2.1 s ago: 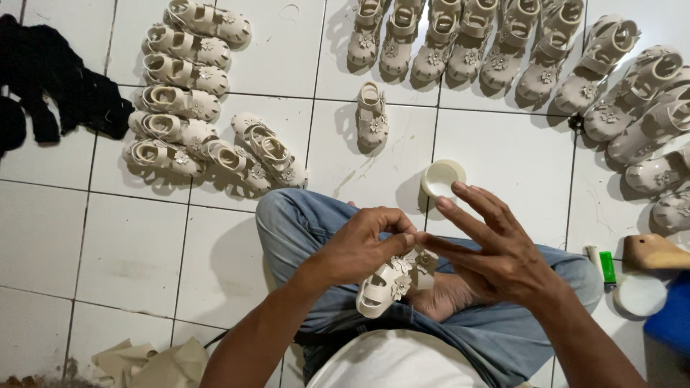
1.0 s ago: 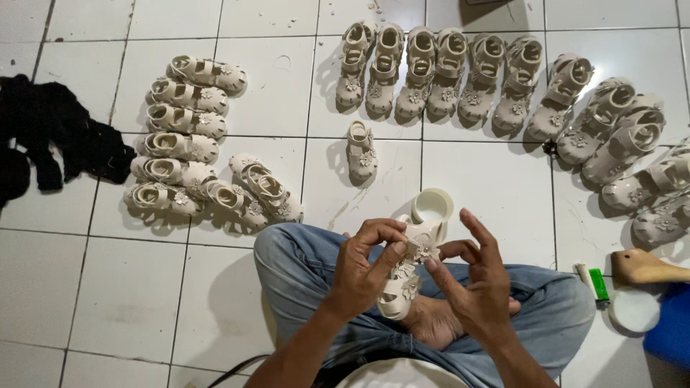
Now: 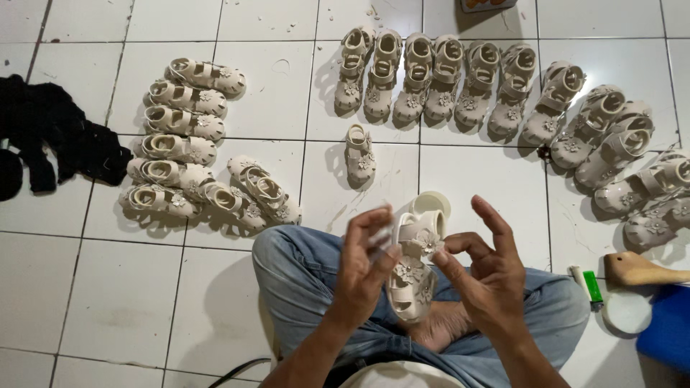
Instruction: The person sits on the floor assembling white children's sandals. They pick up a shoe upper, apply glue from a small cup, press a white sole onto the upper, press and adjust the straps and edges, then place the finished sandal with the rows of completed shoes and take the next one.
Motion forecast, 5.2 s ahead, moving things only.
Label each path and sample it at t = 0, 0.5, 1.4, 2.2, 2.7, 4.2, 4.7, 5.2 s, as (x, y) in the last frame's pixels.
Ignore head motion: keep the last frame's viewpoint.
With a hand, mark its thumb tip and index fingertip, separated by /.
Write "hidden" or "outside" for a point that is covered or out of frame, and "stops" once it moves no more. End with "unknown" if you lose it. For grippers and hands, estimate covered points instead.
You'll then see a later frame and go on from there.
white children's sandal with flowers: (415, 264) (422, 259) (378, 226) (353, 207) (358, 196) (369, 212) (359, 214) (357, 216)
left hand: (399, 252)/(387, 214) (413, 256)/(414, 224) (378, 247)/(358, 208) (340, 198)/(343, 195) (350, 189)/(350, 188) (362, 207)/(361, 201) (348, 207)/(353, 207) (346, 210)/(349, 210)
right hand: (439, 258)/(475, 202) (458, 250)/(500, 206) (447, 227)/(466, 198) (406, 214)/(420, 193) (432, 240)/(430, 230) (397, 254)/(394, 229) (434, 229)/(442, 210) (427, 216)/(429, 203)

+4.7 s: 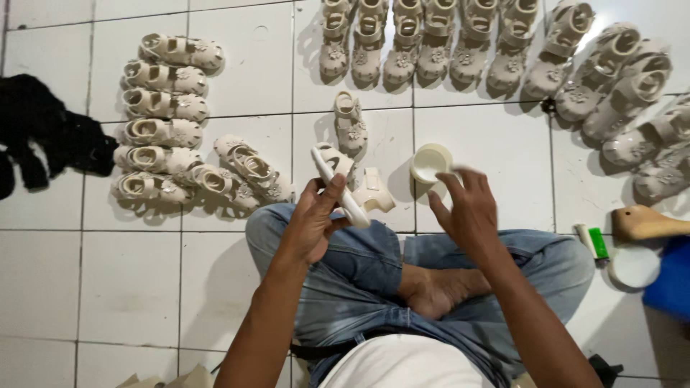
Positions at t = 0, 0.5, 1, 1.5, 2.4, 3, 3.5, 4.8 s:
white children's sandal with flowers: (349, 185) (348, 187) (346, 187) (356, 189) (355, 189) (383, 246) (407, 253) (480, 218)
left hand: (336, 179)/(344, 178) (334, 182)/(340, 182) (332, 180)/(339, 183) (347, 184)/(348, 180) (345, 185)/(347, 184) (345, 222)/(371, 212) (411, 237)/(405, 218) (376, 141)/(328, 116)
right hand: (431, 196)/(439, 175) (425, 183)/(427, 169) (416, 176)/(436, 171) (398, 246)/(387, 210) (396, 250)/(386, 219) (405, 245)/(410, 189) (417, 261)/(398, 206) (472, 224)/(517, 202)

